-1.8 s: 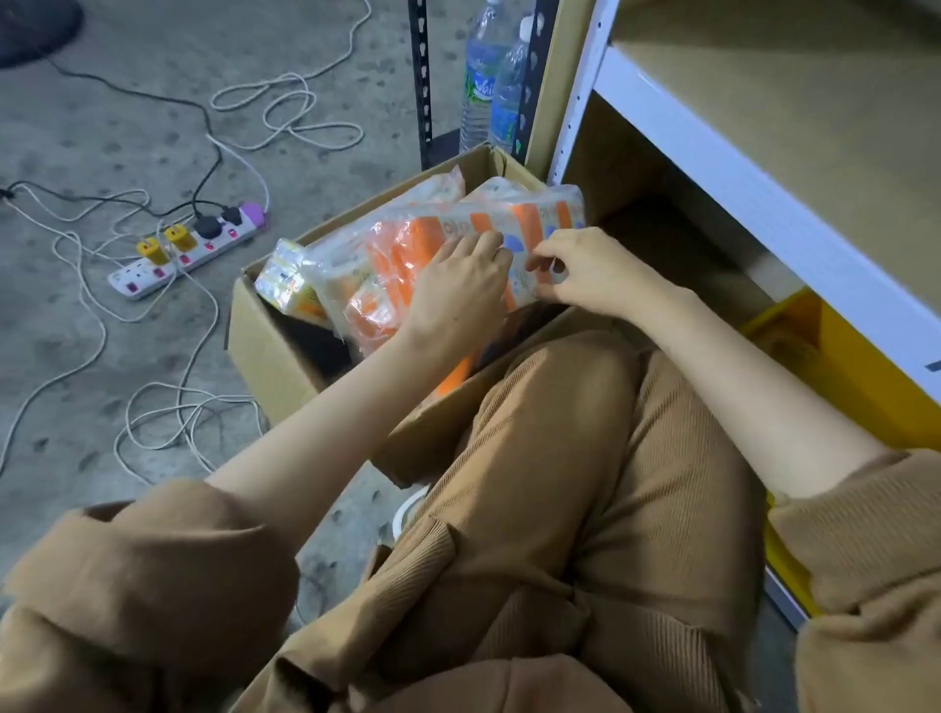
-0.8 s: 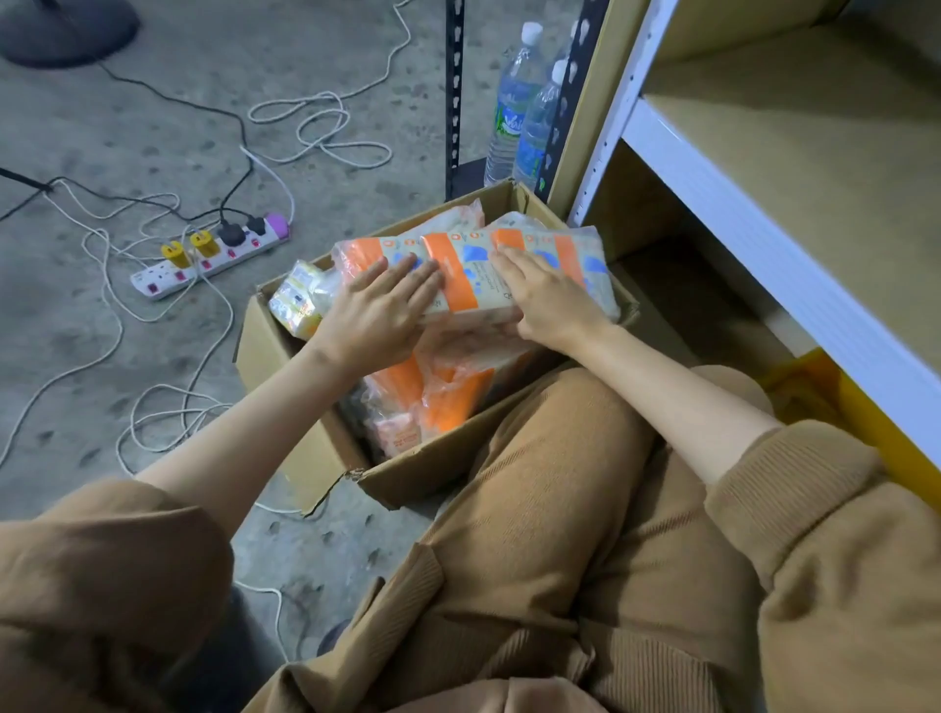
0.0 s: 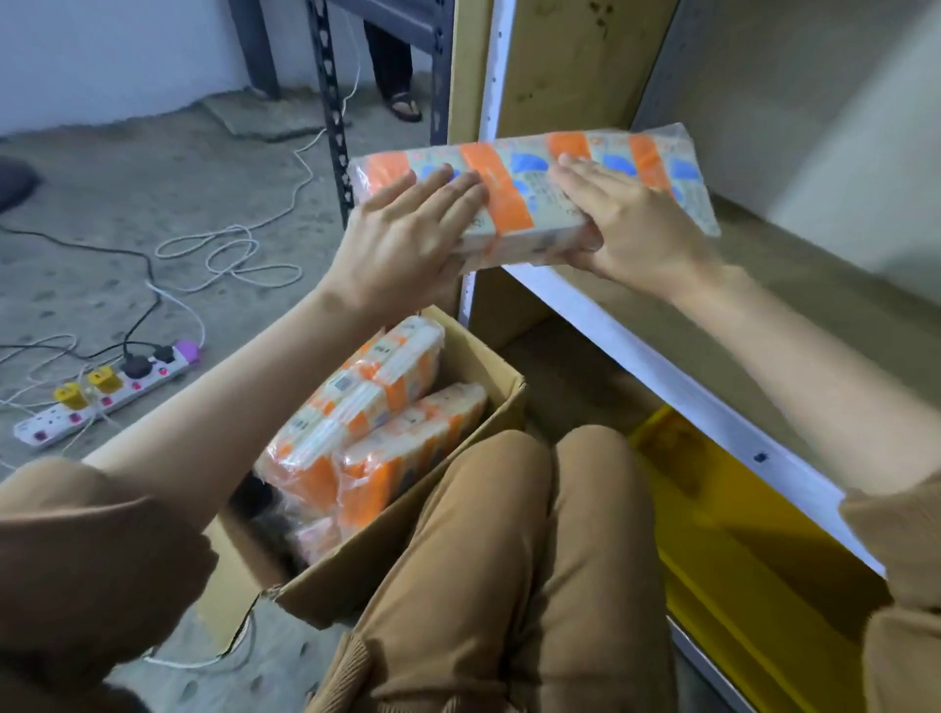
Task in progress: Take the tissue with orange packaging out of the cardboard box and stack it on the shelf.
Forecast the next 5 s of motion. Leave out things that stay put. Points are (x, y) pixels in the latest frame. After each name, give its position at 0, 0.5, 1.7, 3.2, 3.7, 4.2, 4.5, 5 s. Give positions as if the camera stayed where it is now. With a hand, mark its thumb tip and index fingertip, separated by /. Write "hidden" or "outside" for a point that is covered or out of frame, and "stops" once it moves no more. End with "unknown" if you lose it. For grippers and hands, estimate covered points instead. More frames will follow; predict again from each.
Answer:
orange and white tissue pack: (532, 196) (634, 173) (599, 168) (591, 172) stops
orange and white tissue pack: (360, 400) (360, 400) hidden (355, 400) (354, 385) (343, 382) (355, 393) (368, 394)
left hand: (466, 235)/(469, 191) (579, 218)/(575, 202) (600, 196)/(584, 151) (425, 406)/(421, 371) (384, 408)/(349, 367) (369, 407)/(319, 367) (376, 420)/(332, 371) (378, 418)/(334, 380)
right hand: (554, 252)/(555, 158) (657, 214)/(661, 134) (619, 244)/(630, 233) (442, 386)/(436, 345) (408, 399)/(396, 356) (384, 398)/(348, 348) (395, 396)/(368, 362) (397, 383)/(379, 356)

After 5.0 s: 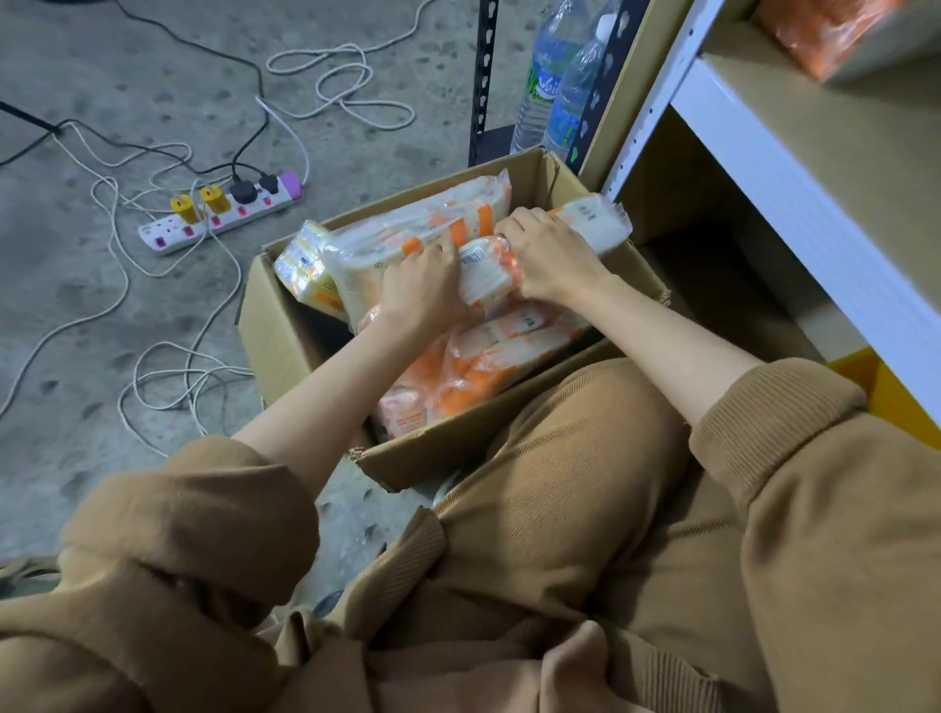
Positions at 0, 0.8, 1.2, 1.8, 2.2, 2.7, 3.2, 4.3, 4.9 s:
orange and white tissue pack: (497, 269) (590, 125) (869, 46) (919, 154) (872, 143) (847, 132) (862, 120) outside outside
left hand: (489, 303)/(446, 246) (607, 184)/(570, 51) outside outside outside outside (860, 199)/outside outside outside
right hand: (517, 265)/(502, 227) (685, 107)/(684, 33) outside outside outside outside outside outside (904, 172)/(910, 157)

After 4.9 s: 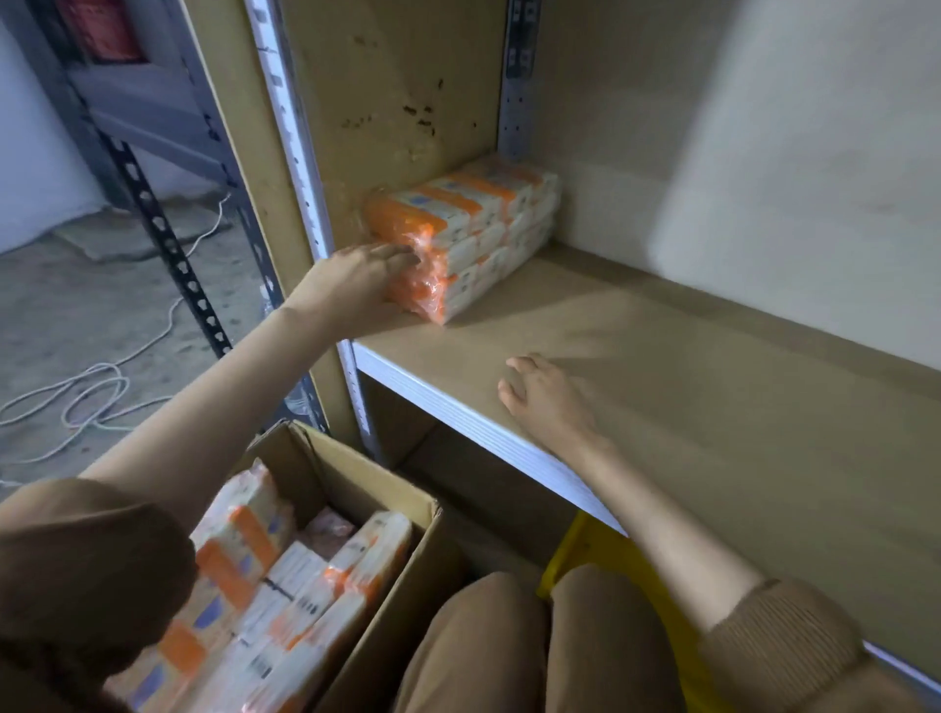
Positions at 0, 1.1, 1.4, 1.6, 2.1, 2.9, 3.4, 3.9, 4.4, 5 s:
white tissue pack with orange stripes: (213, 581) (196, 595) (195, 598) (190, 604) (163, 598) (158, 515) (417, 348) (569, 341) (546, 300) (538, 300)
left hand: (409, 302)/(423, 248) (162, 642)/(95, 592) (166, 647)/(112, 613) (150, 670)/(100, 639) (88, 697)/(61, 598) (61, 634)/(41, 500) (363, 403)/(351, 282) (533, 373)/(516, 296) (526, 288)/(495, 264) (498, 374)/(521, 283)
right hand: (506, 379)/(510, 361) (209, 594)/(185, 542) (202, 602)/(161, 556) (194, 621)/(145, 571) (163, 630)/(138, 555) (156, 570)/(139, 484) (419, 400)/(420, 284) (567, 379)/(570, 288) (585, 343)/(588, 308) (547, 359)/(562, 335)

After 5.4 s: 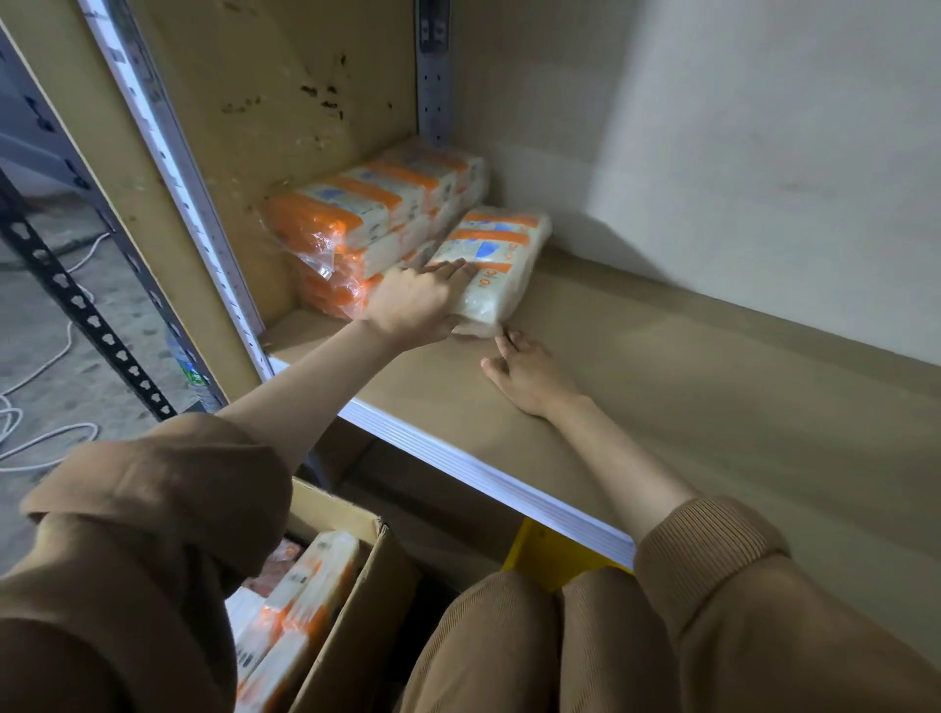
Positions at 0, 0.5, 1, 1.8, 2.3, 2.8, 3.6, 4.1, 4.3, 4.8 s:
white tissue pack with orange stripes: (485, 268) (403, 141) (399, 148) (388, 155) stops
orange and white tissue pack: (298, 617) (298, 617) (298, 617) (298, 617) (298, 617) (265, 682) (219, 710) (126, 659) (77, 586) (357, 314)
left hand: (450, 313)/(467, 256) (368, 205)/(378, 129) (351, 226)/(350, 120) (331, 248)/(336, 205) (177, 572)/(198, 523) (203, 699)/(198, 656) outside outside outside (265, 414)/(248, 292)
right hand: (486, 358)/(499, 327) (485, 358)/(499, 328) (485, 359)/(499, 328) (439, 373)/(440, 344) (278, 554)/(257, 506) (269, 676)/(229, 622) outside/(156, 689) outside/(79, 663) (100, 683)/(69, 571) (394, 382)/(368, 268)

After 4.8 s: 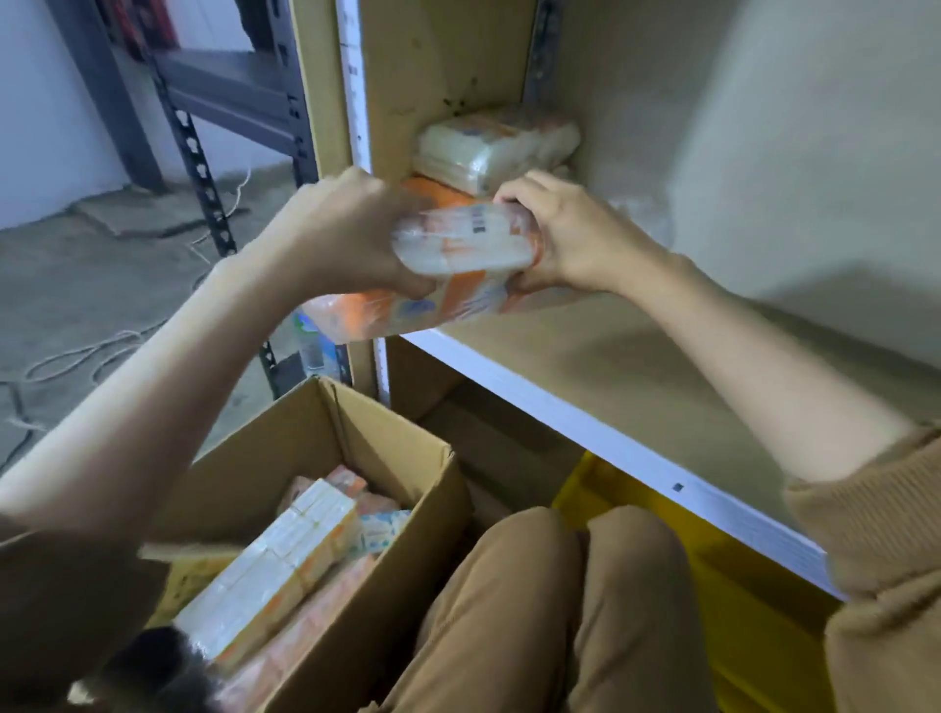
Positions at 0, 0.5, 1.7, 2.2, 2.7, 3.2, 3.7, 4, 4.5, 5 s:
orange and white tissue pack: (470, 265) (599, 284) (569, 280) (590, 222) (520, 74) (514, 103) (507, 93) stops
left hand: (442, 289)/(432, 219) (595, 281)/(593, 241) (503, 316)/(534, 275) (532, 241)/(543, 235) (483, 67)/(497, 26) (450, 114)/(483, 61) (477, 134)/(469, 65) (472, 185)/(452, 123) (479, 205)/(472, 159) (469, 225)/(472, 188)
right hand: (510, 296)/(502, 217) (639, 295)/(635, 245) (566, 336)/(589, 312) (550, 325)/(578, 304) (548, 318)/(576, 300) (548, 319)/(575, 299) (548, 318)/(574, 298) (549, 316)/(571, 298) (551, 313)/(571, 293) (545, 311)/(555, 298)

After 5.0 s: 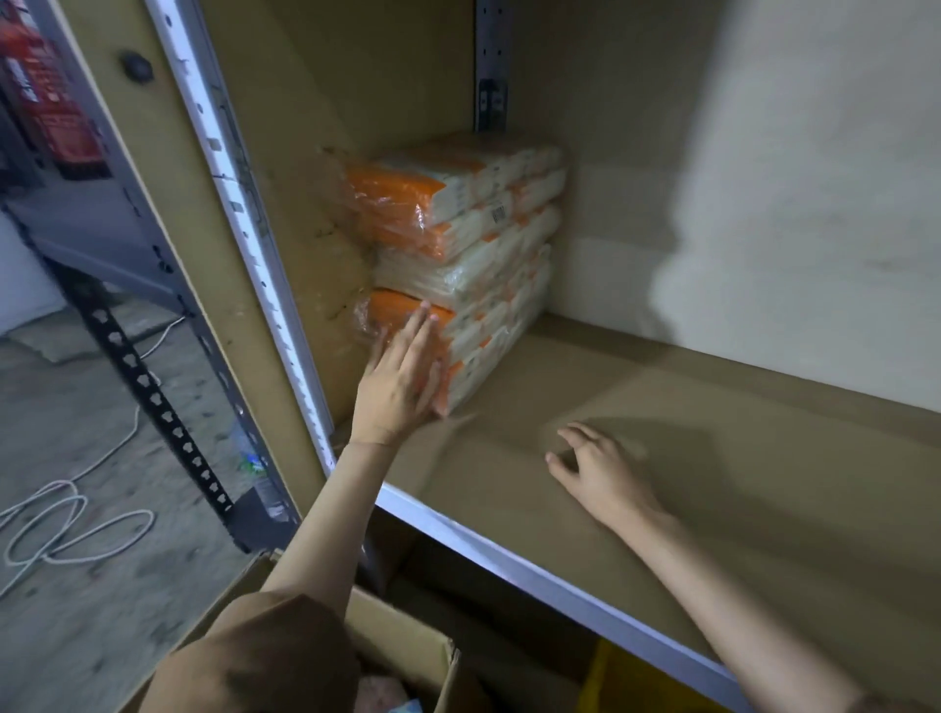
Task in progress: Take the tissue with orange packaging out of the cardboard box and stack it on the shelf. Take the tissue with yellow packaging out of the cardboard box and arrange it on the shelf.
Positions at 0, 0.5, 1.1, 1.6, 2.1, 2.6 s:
left hand: (433, 355)/(430, 309) (368, 642)/(377, 622) outside outside outside outside
right hand: (548, 447)/(555, 419) (412, 614)/(403, 572) outside outside outside/(337, 701) outside

